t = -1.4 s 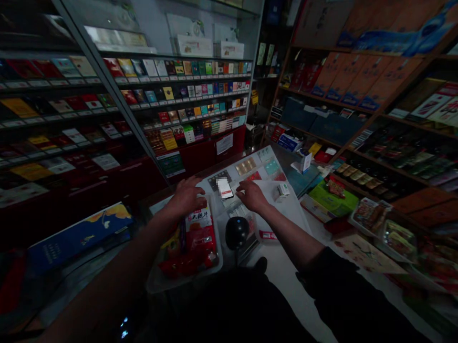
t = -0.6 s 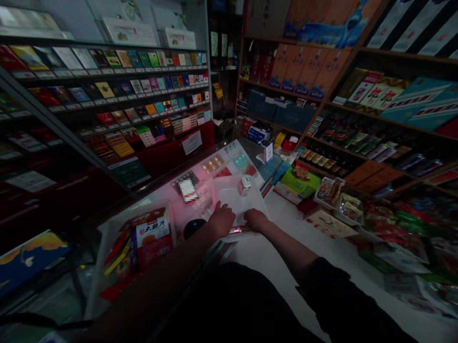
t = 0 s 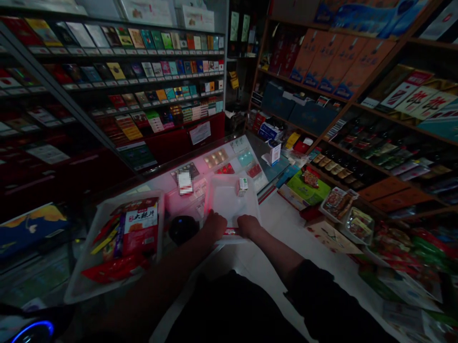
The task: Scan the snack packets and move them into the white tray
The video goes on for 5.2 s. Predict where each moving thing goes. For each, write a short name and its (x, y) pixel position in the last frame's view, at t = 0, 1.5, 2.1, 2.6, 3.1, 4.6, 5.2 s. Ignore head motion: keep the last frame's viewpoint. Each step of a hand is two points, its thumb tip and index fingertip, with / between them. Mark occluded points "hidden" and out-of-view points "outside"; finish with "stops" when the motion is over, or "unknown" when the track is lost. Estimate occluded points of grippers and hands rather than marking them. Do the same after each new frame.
long red snack stick packet: (230, 232) (219, 202) (203, 204) (198, 206) (197, 207) (138, 223) (138, 223)
left hand: (223, 225)/(222, 228) (201, 201)/(204, 202) (183, 200)/(185, 204) (178, 204)/(181, 206) (177, 204)/(180, 207) (176, 274)/(204, 265) unknown
right hand: (240, 231)/(240, 225) (237, 201)/(237, 203) (221, 200)/(220, 204) (215, 204)/(215, 208) (214, 204)/(213, 207) (161, 221)/(162, 213) (220, 194)/(222, 191)

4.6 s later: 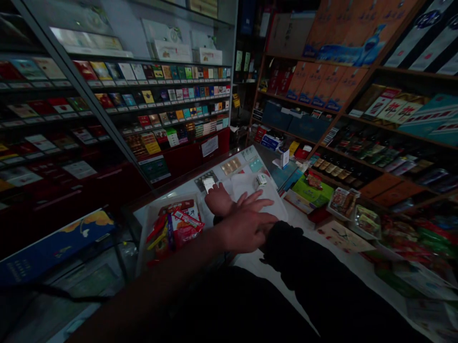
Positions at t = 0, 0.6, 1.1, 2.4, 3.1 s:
small white and green carton: (262, 178) (262, 178) (262, 178) (262, 175) (254, 184)
left hand: (258, 233)/(276, 226) (419, 325)/(355, 274) (368, 285)/(330, 262) (260, 202)/(256, 197) (253, 203)/(246, 188)
right hand: (209, 213)/(207, 208) (253, 189)/(252, 188) (266, 190)/(267, 189) (257, 175)/(263, 173) (263, 180)/(263, 182)

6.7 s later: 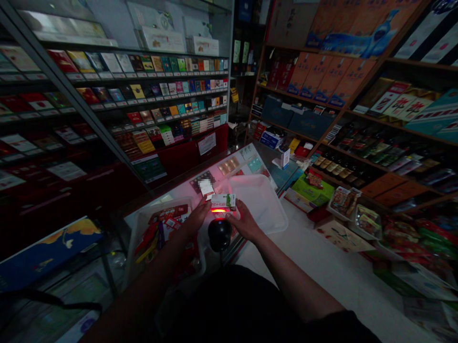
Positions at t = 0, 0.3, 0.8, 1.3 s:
small white and green carton: (223, 201) (200, 199) (151, 212) (150, 217)
left hand: (210, 202)/(213, 198) (188, 204)/(193, 203) unknown
right hand: (226, 215)/(232, 199) (202, 213)/(206, 197) (149, 221)/(159, 210) (153, 253)/(155, 255)

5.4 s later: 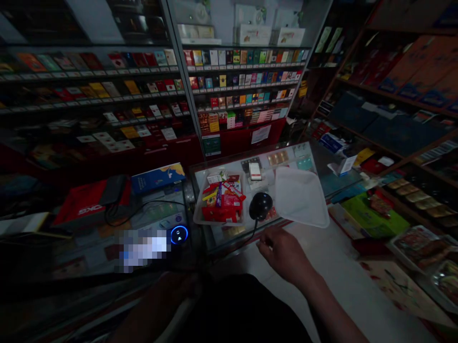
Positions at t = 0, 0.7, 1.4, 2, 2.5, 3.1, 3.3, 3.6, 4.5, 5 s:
yellow and pink candy packet: (210, 197) (210, 197) (206, 197) (209, 184) (232, 176) (257, 171) (262, 170) (267, 169) (266, 172) (263, 177)
left hand: (191, 288)/(194, 285) (232, 243)/(229, 231) (201, 211)/(199, 205) (201, 196)/(197, 190) (223, 180)/(222, 181) (246, 169)/(244, 170) unknown
right hand: (263, 245)/(264, 249) (244, 225)/(243, 227) (216, 196)/(212, 194) (220, 186)/(216, 185) (241, 174)/(242, 177) (267, 173)/(263, 164) (270, 172)/(265, 164) (277, 170)/(274, 166) (274, 178)/(272, 177) (269, 183)/(265, 180)

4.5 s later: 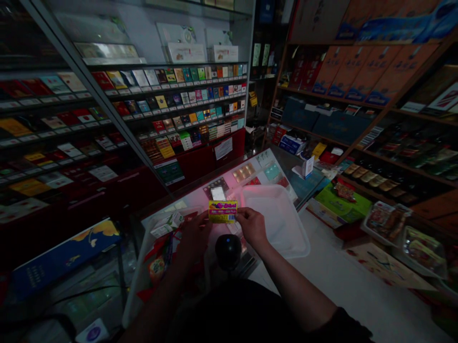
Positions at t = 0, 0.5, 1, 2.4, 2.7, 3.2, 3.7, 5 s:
long red snack stick packet: (188, 243) (188, 243) (188, 243) (188, 243) (188, 243) (188, 243) (188, 243) (191, 226)
yellow and pink candy packet: (223, 212) (222, 215) (221, 216) (265, 202) stops
left hand: (211, 221)/(214, 211) (211, 228)/(208, 216) (209, 230)/(207, 218) (259, 198)/(252, 197) (251, 204)/(246, 198) (200, 224)/(202, 219) (174, 238)/(173, 236) (185, 219)/(184, 219)
right hand: (236, 213)/(234, 211) (232, 220)/(227, 214) (232, 222)/(230, 216) (275, 195)/(271, 200) (268, 196)/(264, 199) (230, 212)/(233, 205) (195, 250)/(198, 238) (199, 234)/(201, 233)

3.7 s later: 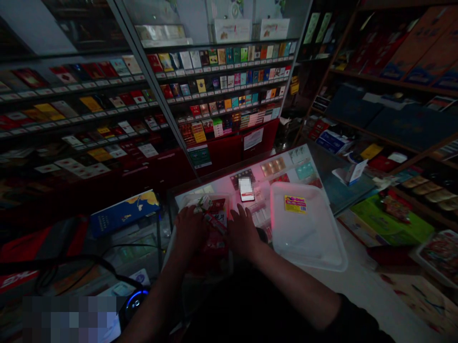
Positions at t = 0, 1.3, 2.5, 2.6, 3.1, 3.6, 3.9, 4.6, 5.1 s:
long red snack stick packet: (216, 225) (222, 212) (249, 207) (251, 207) (249, 217) (249, 218) (249, 219) (254, 215) (297, 217)
left hand: (204, 218)/(203, 217) (219, 204)/(217, 203) (238, 211)/(237, 211) (236, 211)/(236, 214) (229, 214)/(230, 214) (228, 210)/(229, 213) (227, 212)/(229, 213) (234, 208)/(236, 210) (279, 213)/(280, 215)
right hand: (223, 234)/(226, 224) (228, 220)/(229, 219) (265, 198)/(263, 201) (267, 199)/(266, 202) (270, 219)/(269, 220) (269, 221)/(266, 221) (268, 222)/(264, 222) (274, 219)/(271, 219) (318, 218)/(316, 218)

